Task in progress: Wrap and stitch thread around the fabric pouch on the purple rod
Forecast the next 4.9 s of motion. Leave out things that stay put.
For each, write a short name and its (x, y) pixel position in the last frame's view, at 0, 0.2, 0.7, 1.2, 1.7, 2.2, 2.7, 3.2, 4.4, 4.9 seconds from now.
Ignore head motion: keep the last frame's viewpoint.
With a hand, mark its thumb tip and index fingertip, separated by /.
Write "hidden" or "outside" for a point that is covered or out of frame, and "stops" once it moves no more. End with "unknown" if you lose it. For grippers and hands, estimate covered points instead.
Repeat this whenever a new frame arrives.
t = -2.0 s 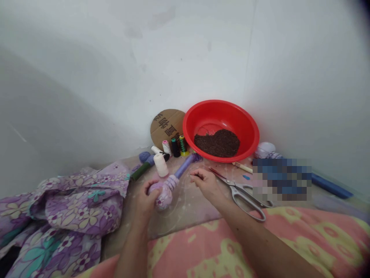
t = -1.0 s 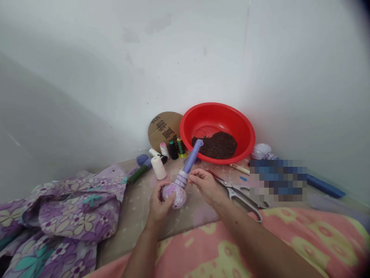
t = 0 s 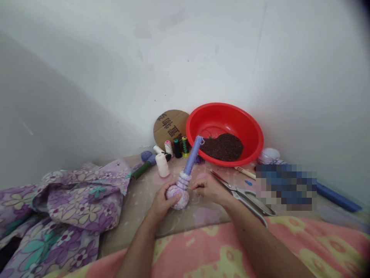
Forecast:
left hand: (180, 195)/(178, 184) (179, 195)/(177, 184) (178, 195)/(177, 184) (179, 195)/(178, 184) (180, 196)/(179, 185) (179, 196)/(178, 185) (179, 196)/(178, 184) (179, 196)/(178, 185) (185, 201)/(181, 186) (189, 204)/(183, 182)
right hand: (196, 192)/(193, 196) (196, 193)/(192, 195) (197, 194)/(192, 197) (195, 192)/(190, 194) (193, 191)/(187, 194) (195, 194)/(185, 191) (197, 194)/(186, 192) (194, 190)/(189, 192) (191, 186)/(191, 189) (186, 186)/(186, 188)

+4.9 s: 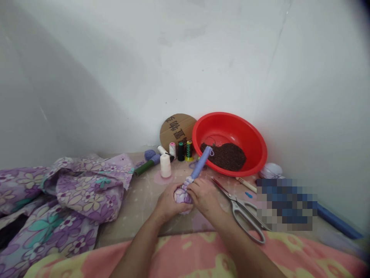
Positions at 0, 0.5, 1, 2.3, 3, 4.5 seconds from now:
sewing needle with white thread: (191, 187) (192, 184) (193, 181) (209, 171) (214, 168) (189, 195)
left hand: (190, 207)/(185, 185) (192, 206)/(186, 186) (192, 206)/(185, 187) (187, 201)/(183, 185) (185, 201)/(183, 186) (179, 195)/(180, 185)
right hand: (189, 188)/(188, 191) (190, 188)/(189, 191) (193, 184)/(193, 185) (212, 173)/(212, 170) (217, 171)/(218, 168) (195, 197)/(189, 200)

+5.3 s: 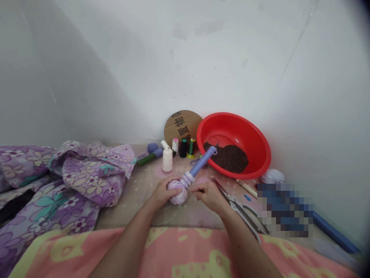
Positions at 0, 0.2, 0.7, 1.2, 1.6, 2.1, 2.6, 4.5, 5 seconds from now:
sewing needle with white thread: (189, 190) (189, 190) (189, 190) (190, 188) (191, 185) (192, 182) (194, 179) hidden (192, 192)
left hand: (181, 190)/(181, 180) (181, 191)/(181, 180) (182, 192)/(181, 181) (186, 197)/(183, 182) (187, 199)/(185, 184) (190, 204)/(187, 186) (190, 204)/(186, 186) (181, 193)/(181, 183) (182, 193)/(182, 183)

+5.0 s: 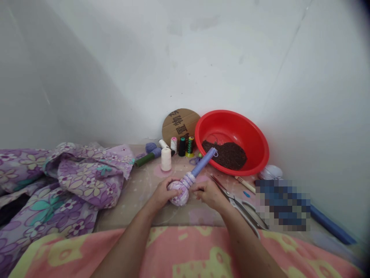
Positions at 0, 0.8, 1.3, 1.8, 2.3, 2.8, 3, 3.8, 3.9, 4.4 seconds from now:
sewing needle with white thread: (191, 191) (190, 188) hidden hidden hidden (195, 177) (196, 177) (210, 167) (203, 172) (192, 188)
left hand: (181, 192)/(181, 182) (182, 195)/(182, 183) (186, 199)/(183, 181) (188, 202)/(185, 183) (188, 201)/(184, 183) (188, 201)/(184, 183) (187, 199)/(183, 182) (178, 191)/(178, 178) stops
right hand: (197, 194)/(192, 197) (193, 189)/(191, 186) (195, 183)/(194, 184) (190, 181)/(188, 186) (191, 182)/(190, 186) (196, 179)/(194, 181) (198, 178)/(197, 179) (213, 170)/(211, 168) (206, 174)/(202, 173) (197, 190)/(192, 192)

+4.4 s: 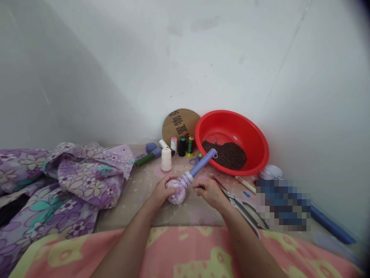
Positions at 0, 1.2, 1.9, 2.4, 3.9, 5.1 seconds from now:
sewing needle with white thread: (193, 188) (190, 192) (188, 189) (189, 187) hidden (211, 167)
left hand: (178, 190)/(178, 178) (180, 192)/(178, 178) (180, 192)/(178, 177) (184, 196)/(175, 171) (185, 201)/(187, 182) (182, 195)/(182, 180)
right hand: (197, 190)/(192, 192) (198, 193)/(197, 199) (193, 192)/(188, 191) (191, 188)/(190, 189) (190, 184)/(189, 188) (214, 171)/(213, 168)

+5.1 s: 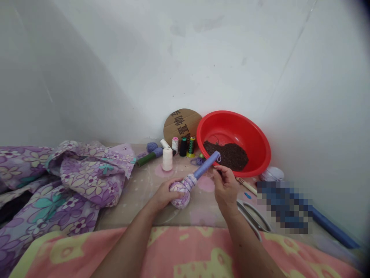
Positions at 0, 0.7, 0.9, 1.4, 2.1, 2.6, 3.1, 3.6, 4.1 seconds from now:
sewing needle with white thread: (213, 168) (194, 183) (192, 188) (192, 190) (190, 187) (189, 187) (190, 184) (190, 182) (191, 179)
left hand: (183, 195)/(183, 180) (181, 192)/(180, 176) (181, 192)/(181, 176) (181, 192)/(181, 176) (182, 192)/(182, 177) (183, 195)/(181, 175) (186, 199)/(178, 169) stops
right hand: (216, 172)/(215, 168) (198, 185)/(193, 186) (197, 189)/(191, 190) (197, 192)/(190, 193) (195, 190)/(188, 192) (191, 188)/(191, 189) (192, 184)/(189, 184) (188, 182)/(187, 186) (191, 181)/(191, 184)

